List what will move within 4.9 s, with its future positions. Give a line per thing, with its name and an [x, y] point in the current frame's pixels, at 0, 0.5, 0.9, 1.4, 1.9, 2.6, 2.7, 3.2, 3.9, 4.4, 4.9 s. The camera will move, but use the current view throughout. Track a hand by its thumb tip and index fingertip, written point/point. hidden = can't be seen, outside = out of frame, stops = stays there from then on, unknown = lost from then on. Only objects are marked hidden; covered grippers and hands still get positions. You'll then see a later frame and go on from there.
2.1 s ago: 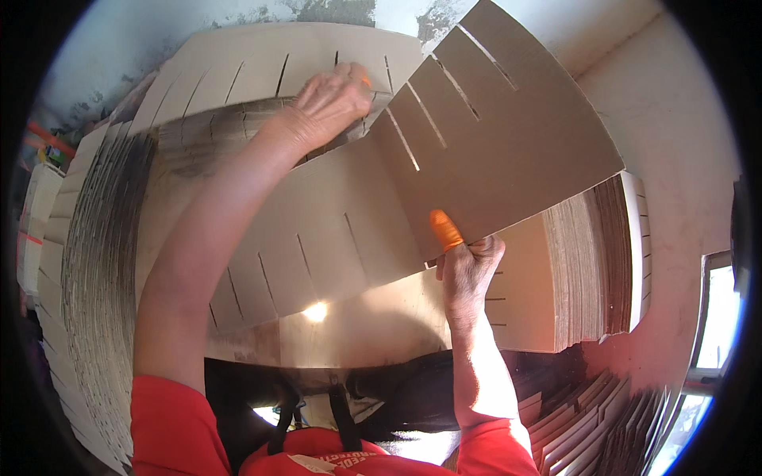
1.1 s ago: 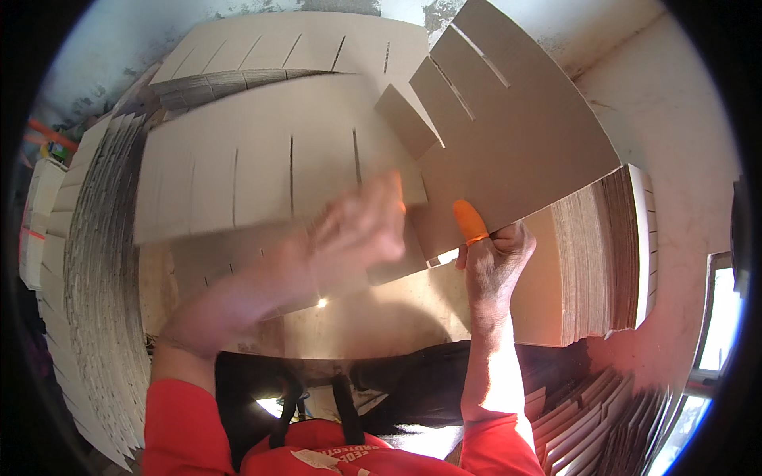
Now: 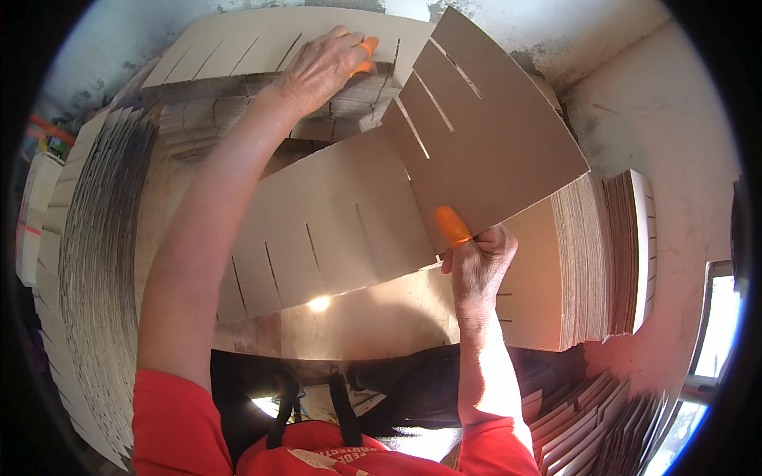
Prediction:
cardboard divider grid: [441, 178] [446, 177] [461, 179] [441, 182] [446, 186] [447, 183] [446, 182] [445, 185] [469, 192] stops
long slotted cardboard strip: [286, 43] [277, 104] [289, 168] [329, 225] [339, 223] [337, 221] [335, 220] [333, 228] hidden hidden hidden
long slotted cardboard strip: hidden hidden [290, 40] [290, 40] [300, 33] [288, 64] [285, 63] [292, 82] [328, 159] [359, 243] [366, 199]
long slotted cardboard strip: hidden hidden hidden hidden hidden hidden hidden hidden [307, 40] [307, 40] [295, 49]
left hand: [354, 61]/[364, 50] [359, 124]/[373, 105] [364, 210]/[371, 197] [369, 73]/[355, 50] [352, 52]/[365, 42] [363, 79]/[375, 73] [358, 80]/[361, 85] [378, 122]/[384, 124] [402, 187]/[398, 194] [429, 198]/[420, 144] [334, 70]/[341, 61]
right hand: [443, 213]/[444, 218] [450, 209]/[447, 214] [467, 209]/[471, 206] [467, 212]/[474, 207] [471, 210]/[475, 205] [466, 215]/[473, 204] [466, 214]/[471, 204] [467, 213]/[471, 203] [494, 232]/[511, 211] [498, 227]/[515, 214] [488, 231]/[513, 204]

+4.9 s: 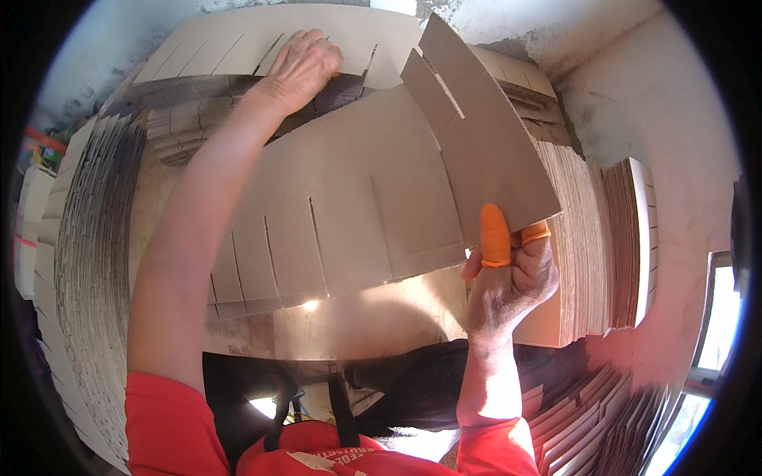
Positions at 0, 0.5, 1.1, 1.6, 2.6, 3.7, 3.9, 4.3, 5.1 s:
cardboard divider grid: [452, 178] [443, 175] [436, 218] [268, 341] [194, 426] [237, 422] stops
long slotted cardboard strip: [333, 196] [323, 208] [294, 343] hidden hidden hidden hidden hidden hidden
long slotted cardboard strip: [274, 45] [259, 50] [267, 84] [194, 410] hidden hidden hidden hidden hidden
left hand: [316, 64]/[323, 55] [330, 34]/[350, 20] [347, 104]/[354, 87] [316, 358]/[292, 294] [155, 372]/[100, 360] [99, 344]/[78, 318] [130, 267]/[115, 233] [156, 254]/[142, 256] [154, 353]/[132, 321]
right hand: [479, 224]/[504, 194] [491, 224]/[501, 197] [470, 220]/[530, 183] [449, 286]/[514, 229] [352, 357]/[392, 304] [460, 175]/[458, 152] [382, 129]/[368, 101] [458, 148]/[452, 123] [567, 279]/[578, 266]

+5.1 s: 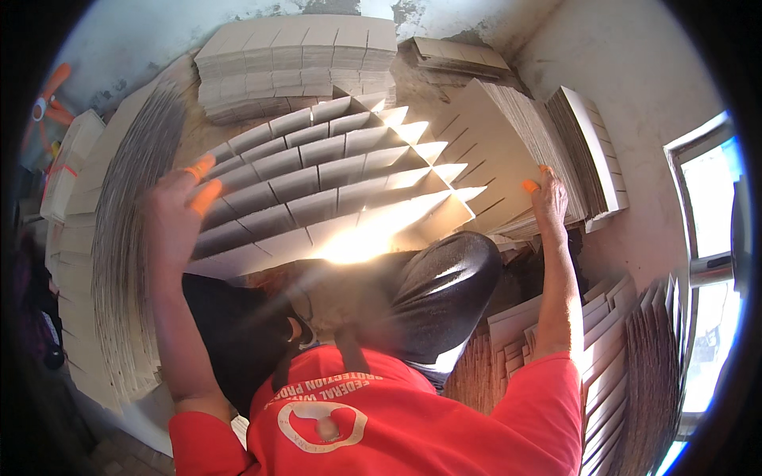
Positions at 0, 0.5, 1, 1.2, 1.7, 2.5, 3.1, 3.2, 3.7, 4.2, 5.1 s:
cardboard divider grid: [333, 178] [333, 178] [292, 189] [291, 190] [287, 193] [276, 196] [268, 192] [288, 203] [298, 186] stops
wide slotted cardboard sheet: [488, 155] [501, 137] [442, 107] [426, 113] [412, 116] [405, 123] [383, 135] [382, 139] [364, 134] [368, 139] [373, 141]
left hand: [215, 186]/[208, 157] [298, 226]/[293, 201] [349, 223]/[345, 207] [346, 220]/[347, 208] [349, 220]/[349, 210] [351, 224]/[350, 213] [343, 209]/[338, 190] [307, 150]/[304, 133] [275, 119]/[279, 115] [279, 115]/[276, 111] [295, 132]/[287, 131]
right hand: [534, 181]/[541, 170] [558, 164]/[556, 161] [536, 143]/[547, 101] [514, 146]/[521, 103] [497, 149]/[503, 107] [491, 165]/[502, 123] [464, 176]/[459, 124] [460, 177]/[453, 124] [438, 175]/[414, 128] [447, 184]/[421, 144] [416, 145]/[396, 125]

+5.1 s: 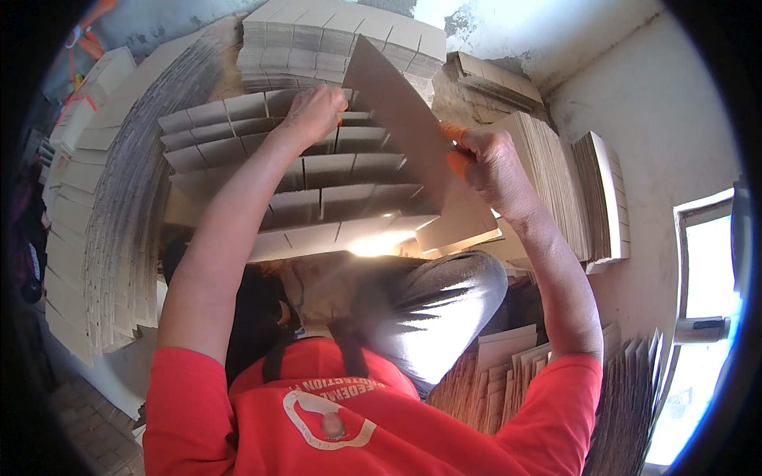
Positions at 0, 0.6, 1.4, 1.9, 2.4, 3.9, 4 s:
wide slotted cardboard sheet: [417, 143] [412, 138] [418, 146] [413, 135] [410, 131] [397, 135] [394, 136]
left hand: [333, 116]/[326, 113] [337, 120]/[345, 106] [389, 225]/[389, 223] [404, 219]/[401, 211] [365, 170]/[360, 166] [341, 130]/[331, 125] [344, 132]/[333, 126]
right hand: [457, 156]/[443, 133] [448, 159]/[432, 117] [459, 166]/[439, 109] [455, 182]/[439, 132] [452, 183]/[432, 135] [425, 161]/[414, 125] [421, 164]/[410, 131]

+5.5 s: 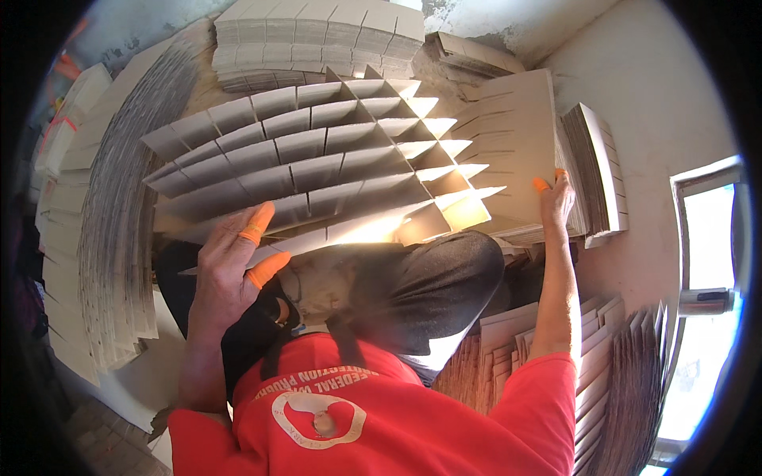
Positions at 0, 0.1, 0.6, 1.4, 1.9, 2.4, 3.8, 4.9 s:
cardboard divider grid: [327, 161] [327, 161] [327, 161] [289, 169] [285, 172] [281, 174] [278, 172] [310, 159]
wide slotted cardboard sheet: [510, 143] [525, 136] [518, 129] [436, 106] [414, 122] [389, 127] [345, 123] [346, 136]
left hand: [283, 258]/[270, 209] [286, 260]/[274, 215] [320, 250]/[317, 215] [340, 238]/[339, 220] [339, 234]/[341, 224] [340, 235]/[346, 224] [343, 223]/[346, 216] [349, 224]/[346, 218]
right hand: [538, 179]/[553, 172] [547, 174]/[559, 174] [542, 154]/[547, 153] [515, 117]/[519, 51] [486, 132]/[484, 67] [452, 145]/[444, 85] [403, 169]/[381, 109] [387, 182]/[375, 173]

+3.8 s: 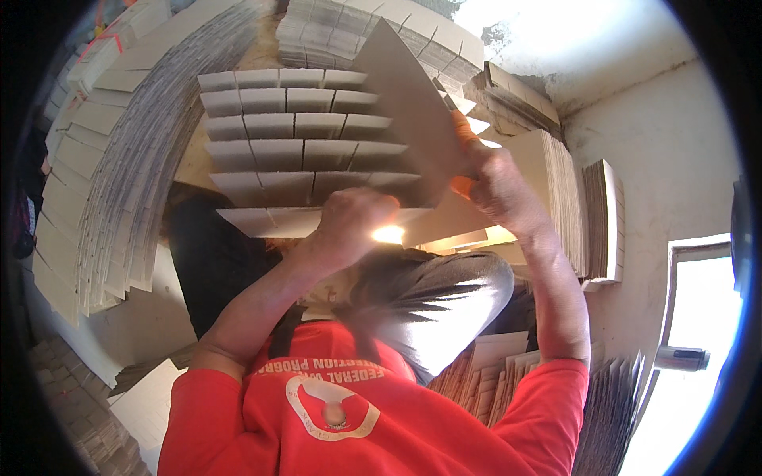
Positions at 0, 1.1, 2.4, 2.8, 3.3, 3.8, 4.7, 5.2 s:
cardboard divider grid: [327, 152] [363, 149] [337, 144] [315, 145] stops
wide slotted cardboard sheet: [417, 125] [406, 137] hidden hidden hidden hidden hidden hidden
wide slotted cardboard sheet: hidden [532, 193] [505, 140] [454, 136] [443, 128] [425, 126] [415, 125] [387, 121]
left hand: [386, 216]/[391, 210] [394, 218]/[392, 212] [369, 214]/[373, 202] [367, 216]/[374, 204] [358, 212]/[360, 203] [360, 209]/[356, 206] [351, 212]/[364, 202] [354, 213]/[367, 203]
right hand: [458, 181]/[451, 123] [433, 189]/[423, 177] [568, 165]/[591, 116] [512, 146]/[519, 94] [500, 135]/[506, 82] [492, 131]/[496, 75] [474, 150]/[481, 96] [420, 149]/[418, 112]

